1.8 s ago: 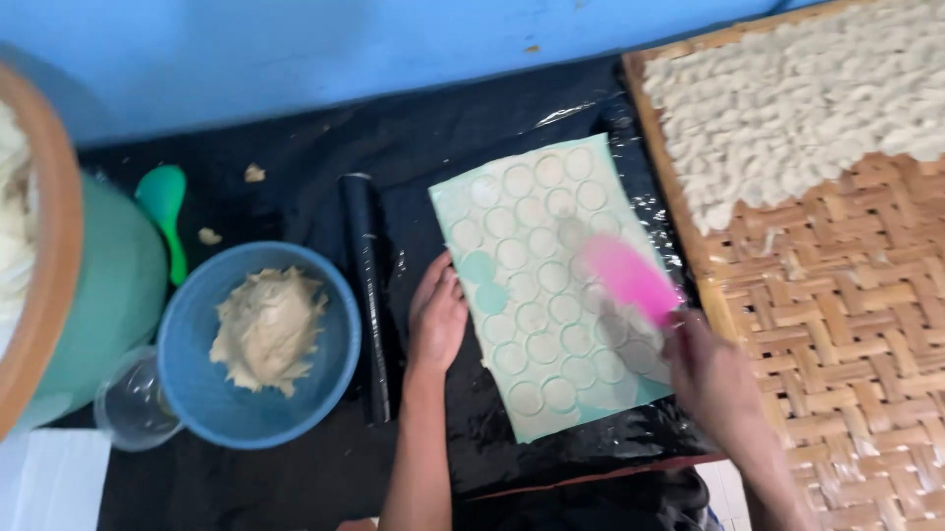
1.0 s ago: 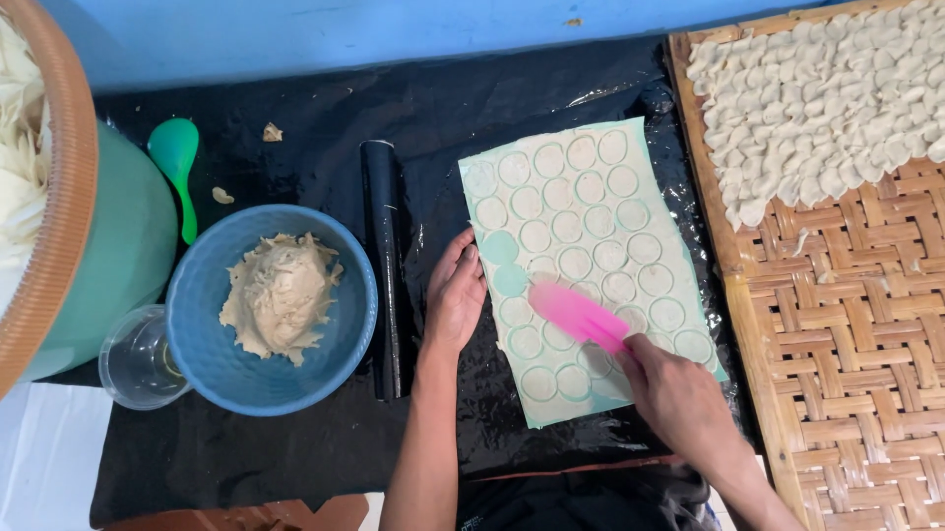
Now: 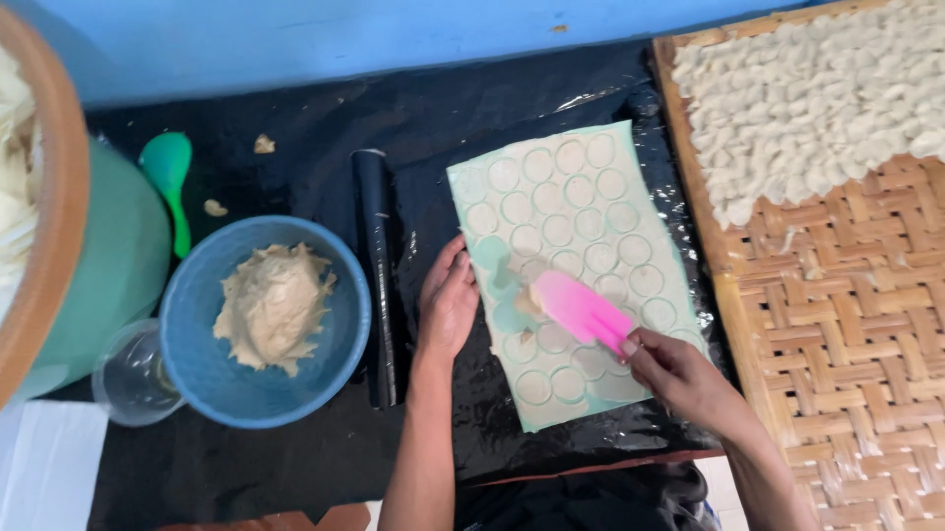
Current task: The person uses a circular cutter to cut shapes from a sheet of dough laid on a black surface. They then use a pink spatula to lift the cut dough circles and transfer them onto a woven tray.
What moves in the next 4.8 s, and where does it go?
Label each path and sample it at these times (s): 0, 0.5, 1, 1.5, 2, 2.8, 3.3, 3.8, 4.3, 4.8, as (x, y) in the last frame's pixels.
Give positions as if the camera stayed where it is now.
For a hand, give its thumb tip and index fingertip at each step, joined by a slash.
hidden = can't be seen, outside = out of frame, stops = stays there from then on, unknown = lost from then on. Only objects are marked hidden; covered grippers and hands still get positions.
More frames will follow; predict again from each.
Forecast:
pink spatula: (585, 311) (802, 247) (809, 250) (640, 264) (539, 279) (532, 285) (537, 284) (564, 296) (537, 258) (556, 279)
dough circle: (529, 299) (774, 207) (783, 200) hidden hidden hidden hidden hidden hidden hidden
left hand: (460, 256)/(473, 231) (456, 262)/(471, 238) (452, 263)/(469, 240) (474, 255)/(477, 229) (476, 246)/(486, 233) (479, 246)/(492, 235) (464, 240)/(490, 232) (472, 250)/(484, 237) (448, 236)/(486, 228) (453, 243)/(486, 231)
right hand: (626, 349)/(626, 372) (814, 297)/(805, 311) (820, 297)/(822, 304) (669, 321)/(674, 311) (574, 328)/(576, 318) (562, 332)/(568, 327) (575, 326)/(582, 332) (600, 339)/(618, 347) (590, 292)/(584, 271) (604, 281)/(589, 264)

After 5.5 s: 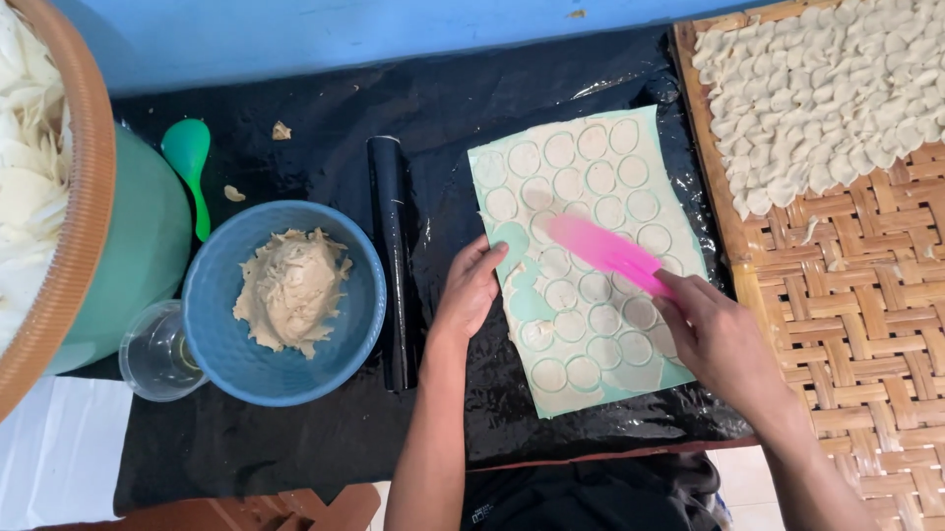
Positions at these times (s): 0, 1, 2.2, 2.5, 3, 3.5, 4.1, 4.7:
pink spatula: (611, 254) (615, 298) (611, 306) (791, 263) (823, 252) (852, 275) (680, 318) (662, 340)
green board with cut dough sheet: (589, 260) (579, 250) (580, 261) (574, 273) (614, 271) (644, 264) (658, 232) (642, 225)
dough circle: (561, 295) (547, 285) (554, 293) (746, 219) (804, 208) (826, 204) hidden hidden
dough circle: (570, 326) (557, 316) (561, 326) (558, 342) (581, 347) (606, 333) (612, 308) (603, 302)
dough circle: (537, 335) (525, 326) (526, 334) (524, 352) (543, 356) (568, 340) (575, 312) (569, 306)
dough circle: (501, 204) (488, 195) (494, 201) (479, 219) (500, 215) (530, 206) (548, 177) (543, 172)
dough circle: hidden (533, 219) (538, 226) (527, 240) (547, 239) (572, 231) (594, 206) (588, 201)
dough circle: (536, 193) (525, 184) (529, 192) (517, 207) (538, 203) (567, 195) (590, 168) (582, 164)
dough circle: (490, 168) (478, 157) (483, 166) (466, 184) (486, 177) (521, 170) (538, 138) (535, 136)
left hand: (504, 246)/(518, 228) (485, 234)/(500, 210) (500, 250)/(508, 225) (484, 269)/(497, 249) (497, 267)/(512, 247) (521, 256)/(534, 237) (546, 229)/(557, 195) (544, 226)/(555, 192)
right hand: (658, 308)/(653, 277) (659, 347)/(659, 320) (659, 358)/(656, 337) (800, 334)/(799, 317) (836, 308)/(832, 302) (864, 348)/(873, 323) (705, 393)/(715, 363) (688, 411)/(700, 381)

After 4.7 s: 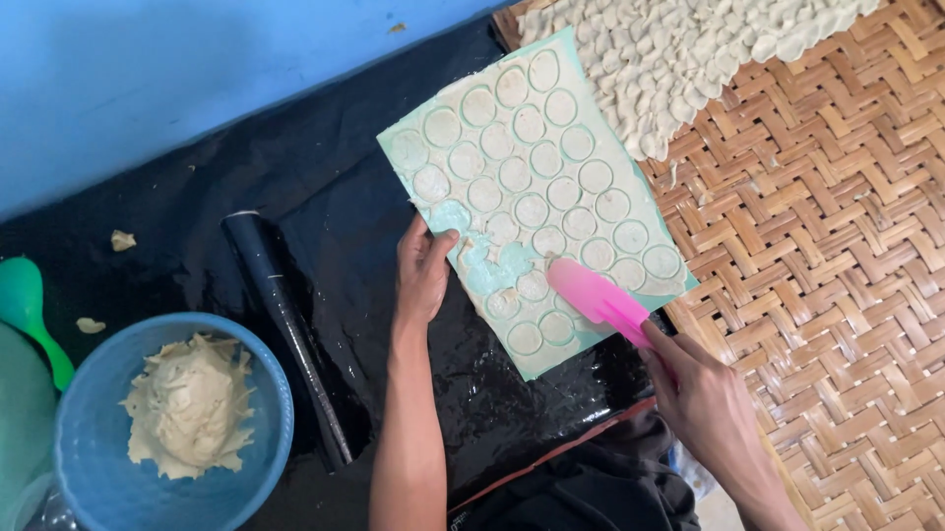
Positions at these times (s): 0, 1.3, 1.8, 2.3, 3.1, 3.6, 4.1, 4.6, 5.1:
pink spatula: (600, 299) (588, 298) (640, 254) (728, 185) (574, 300) (565, 292) (556, 295) (597, 269) (741, 158)
green board with cut dough sheet: (539, 202) (542, 208) (536, 217) (545, 235) (542, 205) (541, 204) (543, 204) (546, 213) (544, 224)
dough circle: (533, 286) (536, 286) (586, 233) (690, 150) hidden hidden hidden hidden hidden
dough circle: (503, 302) (504, 306) (503, 311) (510, 319) (502, 303) (501, 302) (503, 298) (543, 257) (705, 119)
dough circle: (431, 183) (431, 187) (432, 193) (440, 204) (430, 181) (431, 179) (433, 178) (435, 184) (440, 193)
dough circle: (484, 195) (486, 197) (485, 204) (492, 214) (484, 191) (485, 192) (486, 189) (487, 197) (491, 205)
dough circle: (465, 162) (466, 165) (465, 171) (475, 183) (466, 158) (468, 157) (468, 154) (470, 162) (474, 172)
dough circle: (409, 150) (409, 153) (408, 161) (418, 173) (408, 145) (410, 145) (412, 143) (412, 151) (419, 162)
left hand: (454, 233)/(452, 196) (456, 236)/(455, 202) (455, 244)/(455, 209) (461, 249)/(460, 214) (455, 233)/(452, 198) (455, 230)/(454, 195) (456, 227)/(456, 194) (459, 235)/(458, 202) (461, 241)/(460, 203)
right hand: (643, 356)/(645, 324) (639, 344)/(637, 321) (678, 314)/(676, 296) (746, 236)/(747, 228) (635, 345)/(627, 314) (619, 330)/(615, 303) (615, 328)/(608, 303) (652, 320)/(645, 301) (761, 211)/(765, 203)

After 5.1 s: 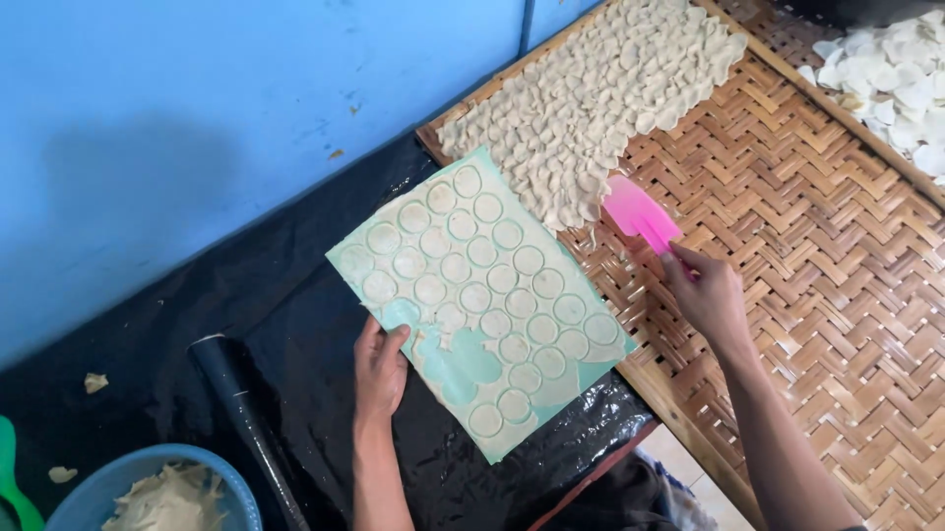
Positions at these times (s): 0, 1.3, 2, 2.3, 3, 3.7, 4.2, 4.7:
pink spatula: (642, 215) (448, 285) (447, 283) (440, 284) (486, 283) (658, 197) (668, 203) (512, 278)
green board with cut dough sheet: (481, 299) (493, 294) (497, 299) (495, 300) (501, 303) (496, 300) stops
dough circle: (380, 286) (388, 276) (392, 280) (391, 280) (443, 269) (632, 169) (618, 178) hidden
dough circle: (356, 261) (363, 253) (367, 256) (366, 254) (373, 254) (373, 256) (369, 255) (371, 249)
right hand: (669, 259)/(673, 250) (494, 331)/(491, 301) (494, 327)/(489, 299) (491, 326)/(486, 300) (536, 330)/(524, 311) (683, 246)/(680, 238) (690, 247)/(694, 235) (563, 322)/(558, 297)

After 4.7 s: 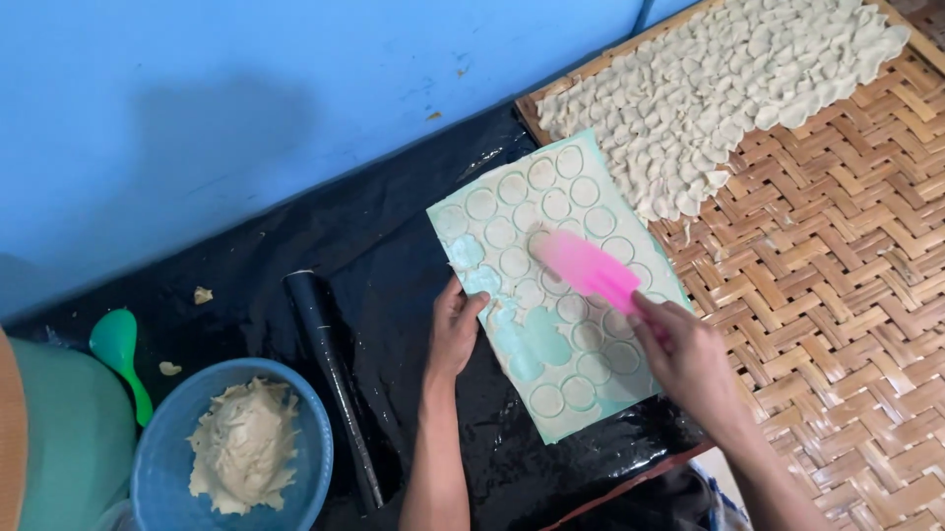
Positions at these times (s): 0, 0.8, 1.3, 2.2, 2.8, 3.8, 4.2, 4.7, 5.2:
pink spatula: (589, 270) (576, 270) (567, 274) (717, 223) (769, 200) (561, 245) (553, 247) (572, 247) (778, 189)
dough circle: (514, 263) (514, 263) (516, 263) (688, 186) (722, 166) (722, 166) (722, 166) (722, 166) hidden
dough circle: (501, 233) (499, 233) (498, 236) (501, 234) (501, 235) (496, 232) (504, 234) (528, 225) (749, 152)
right hand: (637, 322)/(635, 297) (615, 316)/(614, 293) (607, 314)/(608, 294) (739, 283)/(742, 269) (783, 250)/(792, 239) (600, 292)/(600, 267) (594, 292)/(592, 269) (614, 302)/(608, 282) (791, 244)/(796, 231)

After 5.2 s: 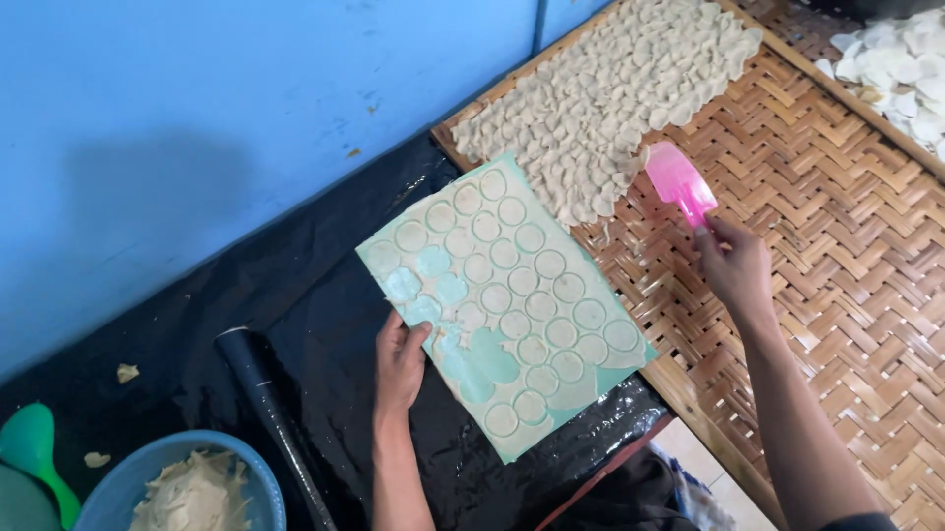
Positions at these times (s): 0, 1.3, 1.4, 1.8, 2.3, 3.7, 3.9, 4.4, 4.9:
pink spatula: (681, 183) (472, 256) (456, 256) (453, 259) (451, 253) (682, 170) (685, 164) (697, 172) (526, 240)
dough circle: (382, 257) (394, 251) (395, 250) (394, 251) (396, 250) (648, 145) (655, 136) (647, 151) hidden
right hand: (700, 231)/(702, 218) (523, 296)/(518, 272) (504, 299)/(500, 274) (498, 299)/(496, 276) (495, 289)/(493, 268) (705, 218)/(701, 209) (705, 209)/(705, 200) (714, 210)/(721, 200) (571, 282)/(568, 259)

